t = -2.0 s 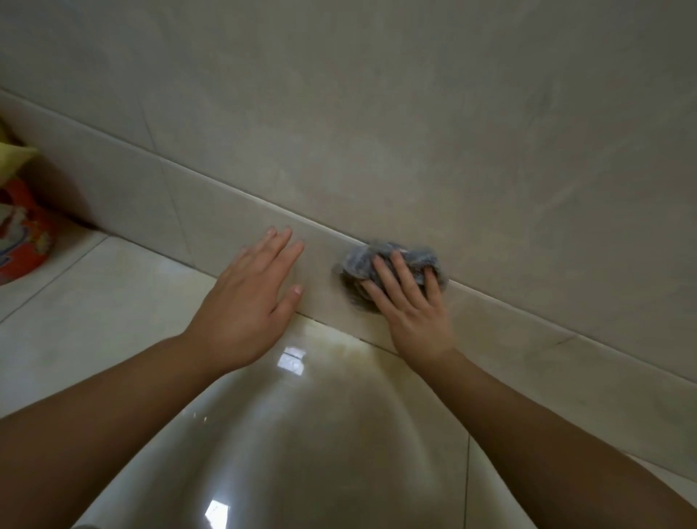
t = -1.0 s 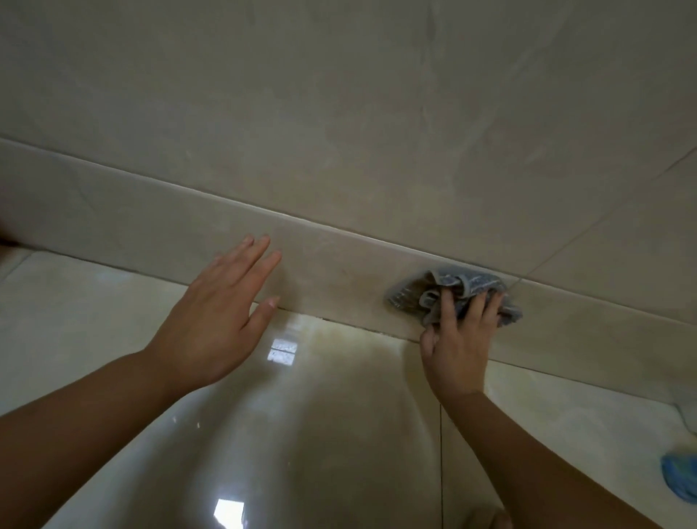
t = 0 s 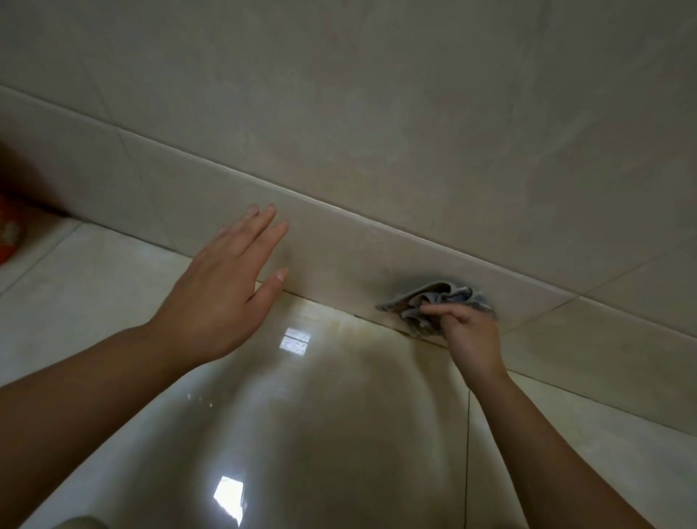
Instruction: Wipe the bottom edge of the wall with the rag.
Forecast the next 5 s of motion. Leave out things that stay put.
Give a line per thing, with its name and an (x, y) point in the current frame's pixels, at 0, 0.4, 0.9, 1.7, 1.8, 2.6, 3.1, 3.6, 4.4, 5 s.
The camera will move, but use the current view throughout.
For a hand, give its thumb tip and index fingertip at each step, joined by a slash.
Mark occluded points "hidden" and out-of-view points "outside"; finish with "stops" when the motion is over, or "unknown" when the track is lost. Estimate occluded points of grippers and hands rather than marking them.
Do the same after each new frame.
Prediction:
gray striped rag: (435, 305) (394, 280) (388, 292) (399, 310) (371, 292) (482, 348) (531, 321) (563, 314) (557, 337) (534, 350)
left hand: (282, 269)/(283, 217) (288, 278)/(290, 227) (280, 288)/(283, 241) (322, 288)/(326, 239) (336, 288)/(339, 239) (399, 311)/(405, 263) (532, 337)/(499, 264) (570, 324)/(540, 254) (493, 327)/(489, 282) (531, 325)/(532, 279)
right hand: (444, 316)/(420, 308) (406, 265)/(389, 253) (394, 279)/(378, 267) (408, 310)/(393, 293) (387, 301)/(370, 281) (487, 351)/(472, 338) (535, 329)/(514, 301) (580, 321)/(558, 301) (568, 340)/(560, 324) (556, 340)/(547, 340)

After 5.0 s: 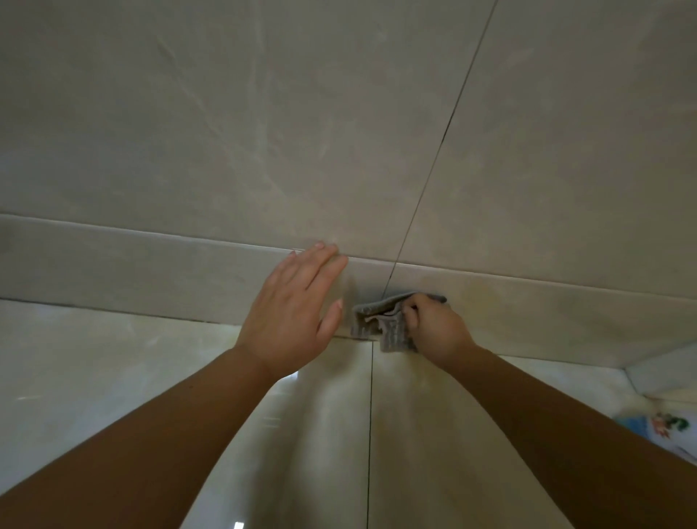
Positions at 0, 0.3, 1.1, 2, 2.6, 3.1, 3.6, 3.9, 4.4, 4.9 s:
gray striped rag: (394, 321) (370, 293) (313, 313) (400, 313) (433, 322) (420, 314) (487, 297) (478, 300) (494, 312) (463, 339)
left hand: (335, 299)/(337, 258) (306, 293)/(310, 256) (268, 302)/(274, 269) (342, 324)/(349, 287) (365, 340)/(374, 301) (372, 336)/(379, 296) (385, 320)/(396, 279) (362, 316)/(370, 273) (374, 328)/(384, 287) (382, 336)/(389, 294)
right hand: (408, 307)/(407, 309) (374, 290)/(379, 278) (320, 303)/(319, 300) (426, 306)/(413, 296) (446, 316)/(440, 306) (449, 308)/(438, 296) (471, 310)/(491, 291) (424, 289)/(473, 287) (454, 296)/(495, 307) (455, 320)/(452, 322)

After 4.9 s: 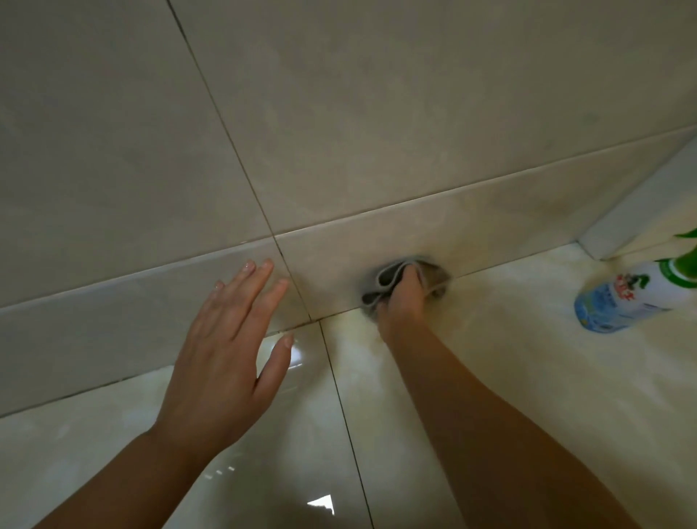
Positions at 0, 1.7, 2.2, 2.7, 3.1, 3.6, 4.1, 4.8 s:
gray striped rag: (405, 282) (454, 225) (484, 209) (545, 185) (519, 219) (542, 219) (534, 235) (629, 192)
left hand: (286, 333)/(280, 277) (328, 294)/(321, 231) (423, 266)/(422, 202) (441, 265)/(440, 198) (430, 274)/(428, 212) (452, 273)/(449, 210) (463, 279)/(459, 221) (458, 288)/(455, 231)
right hand: (388, 266)/(389, 268) (421, 234)/(422, 230) (451, 206)/(459, 199) (495, 180)/(564, 182) (468, 217)/(533, 213) (508, 202)/(554, 206) (535, 214)/(544, 224) (605, 187)/(603, 195)

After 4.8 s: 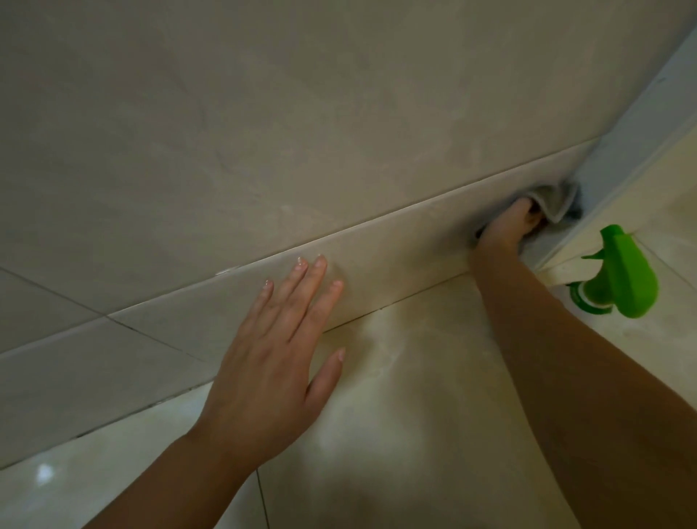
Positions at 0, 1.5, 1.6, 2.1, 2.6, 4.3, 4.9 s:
gray striped rag: (541, 208) (389, 258) (433, 219) (533, 213) (422, 280) (274, 344) (133, 408)
left hand: (335, 350)/(331, 283) (259, 378)/(254, 306) (265, 376)/(259, 304) (303, 349)/(299, 286) (239, 376)/(234, 308) (41, 513)/(40, 437) outside/(6, 490)
right hand: (515, 205)/(519, 210) (357, 245)/(409, 249) (396, 218)/(447, 223) (532, 188)/(528, 201) (421, 247)/(414, 243) (299, 313)/(270, 309) (152, 376)/(122, 368)

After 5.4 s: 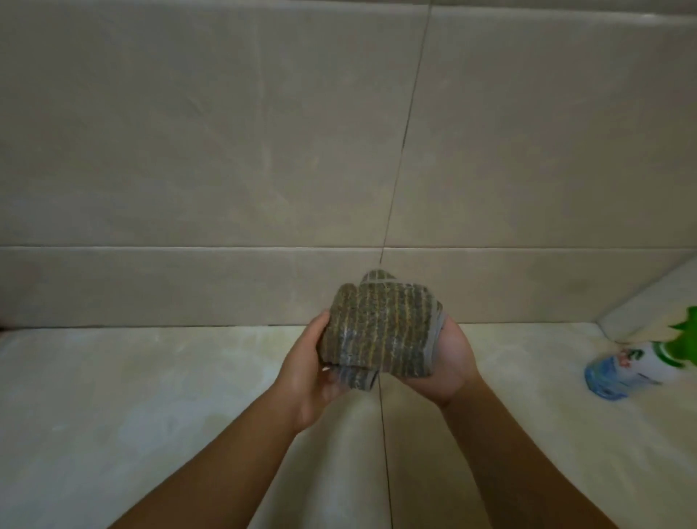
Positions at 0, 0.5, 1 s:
gray striped rag: (381, 329) (453, 367) (517, 386)
left hand: (341, 314)/(358, 323) (428, 341)/(433, 330) (502, 401)/(497, 374)
right hand: (412, 298)/(375, 295) (502, 342)/(469, 351) (539, 382)/(531, 376)

